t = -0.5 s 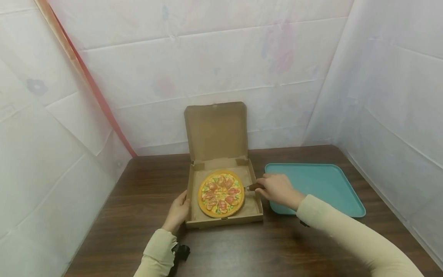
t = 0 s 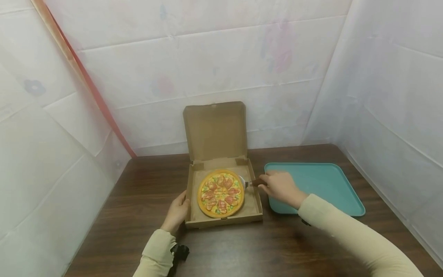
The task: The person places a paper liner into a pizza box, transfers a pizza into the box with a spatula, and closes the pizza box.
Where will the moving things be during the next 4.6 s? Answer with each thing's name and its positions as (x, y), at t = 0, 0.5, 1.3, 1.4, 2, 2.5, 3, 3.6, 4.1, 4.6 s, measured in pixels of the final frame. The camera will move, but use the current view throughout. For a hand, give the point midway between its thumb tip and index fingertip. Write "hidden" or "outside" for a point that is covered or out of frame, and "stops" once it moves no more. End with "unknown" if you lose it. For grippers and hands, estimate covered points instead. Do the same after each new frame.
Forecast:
metal spatula with brown handle: (251, 184) (252, 182) (257, 179) (257, 178) (259, 174) (261, 169) (269, 163) (286, 162) (311, 163) (335, 173)
right hand: (254, 185) (256, 183) (259, 181) (259, 181) (261, 177) (263, 171) (273, 166) (292, 165) (317, 167) (341, 177)

